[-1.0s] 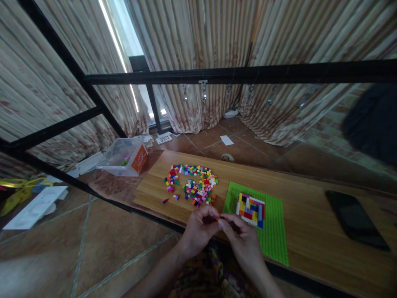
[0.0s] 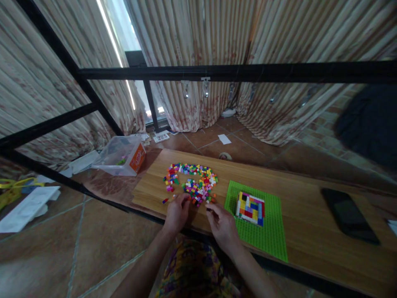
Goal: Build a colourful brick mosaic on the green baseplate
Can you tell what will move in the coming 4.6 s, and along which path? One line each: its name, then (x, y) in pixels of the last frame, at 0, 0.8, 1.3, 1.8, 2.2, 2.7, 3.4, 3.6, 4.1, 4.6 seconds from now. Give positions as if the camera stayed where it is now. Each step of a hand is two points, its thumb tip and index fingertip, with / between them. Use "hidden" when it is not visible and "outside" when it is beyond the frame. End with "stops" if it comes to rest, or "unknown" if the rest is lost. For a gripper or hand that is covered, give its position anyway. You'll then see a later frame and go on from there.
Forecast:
small red brick: (208, 209) (262, 203) (252, 200) (251, 199) (250, 199) (250, 198) (254, 198) hidden hidden hidden
left hand: (187, 202)/(192, 198) (207, 214)/(211, 206) (204, 215)/(208, 208) (204, 215)/(208, 209) (204, 215)/(207, 209) (204, 215)/(207, 209) (205, 214)/(208, 210) (205, 214)/(208, 210) (205, 214)/(208, 210) (202, 212)/(206, 206)
right hand: (209, 213)/(203, 207) (268, 206)/(263, 203) (255, 201)/(252, 198) (255, 199)/(251, 197) (254, 201)/(251, 198) (255, 200)/(250, 198) (260, 202)/(255, 200) (260, 201)/(255, 200) (256, 197)/(255, 195) (257, 198)/(255, 196)

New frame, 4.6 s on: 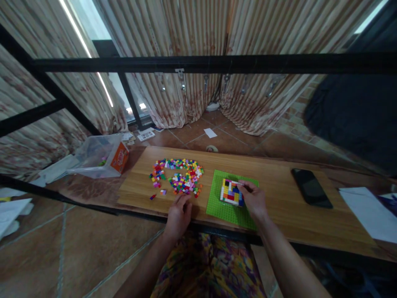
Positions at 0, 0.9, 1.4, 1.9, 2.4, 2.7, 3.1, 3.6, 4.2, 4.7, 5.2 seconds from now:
small orange brick: hidden hidden (194, 194) (206, 211) hidden hidden hidden (217, 208) (237, 191) stops
left hand: (189, 203)/(193, 198) (183, 194)/(186, 192) (196, 193)/(196, 191) (209, 216)/(208, 215) (193, 210)/(193, 206) (191, 206)/(190, 205) (202, 207)/(201, 210) (216, 208)/(214, 211) (232, 196)/(231, 190) (242, 199)/(242, 192) (242, 201)/(238, 187)
right hand: (238, 184)/(238, 183) (257, 199)/(253, 197) (240, 200)/(235, 197) (207, 214)/(205, 218) (204, 196)/(201, 198) (199, 193)/(195, 191) (203, 211)/(199, 213) (218, 214)/(212, 210) (240, 191)/(238, 190) (238, 188)/(237, 186) (241, 188)/(241, 186)

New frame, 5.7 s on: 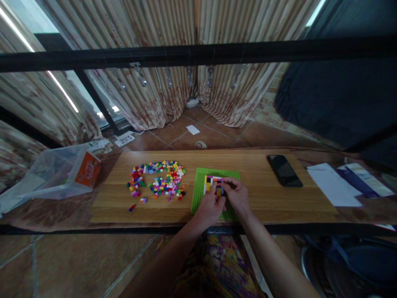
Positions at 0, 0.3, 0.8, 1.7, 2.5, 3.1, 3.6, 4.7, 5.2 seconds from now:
small purple brick: hidden hidden hidden hidden hidden hidden (160, 189) (161, 205) (182, 202)
left hand: (224, 199)/(217, 182) (226, 200)/(218, 182) (226, 203)/(217, 182) (227, 206)/(217, 183) (143, 175)/(144, 170) (145, 178)/(146, 174) (167, 194)/(164, 186) (165, 206)/(164, 199) (185, 207)/(185, 200)
right hand: (222, 182)/(222, 181) (223, 183)/(221, 180) (222, 183)/(220, 181) (220, 183)/(219, 181) (226, 187)/(225, 184) (225, 187)/(224, 184) (210, 189)/(207, 187) (176, 202)/(172, 202) (185, 206)/(180, 200)

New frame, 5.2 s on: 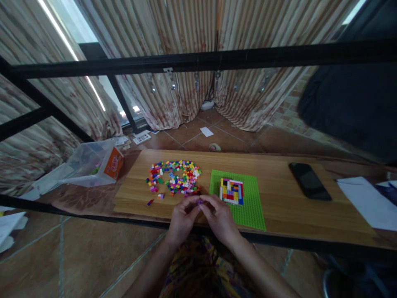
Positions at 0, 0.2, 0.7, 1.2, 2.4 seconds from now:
small purple brick: (200, 201) (210, 203) (232, 186) (230, 186) hidden
left hand: (202, 207)/(202, 200) (211, 207)/(210, 196) (213, 207)/(216, 200) (211, 207)/(214, 202) (211, 207)/(213, 202)
right hand: (203, 205)/(198, 199) (212, 205)/(208, 200) (233, 186)/(228, 184) (232, 188)/(228, 185) unknown

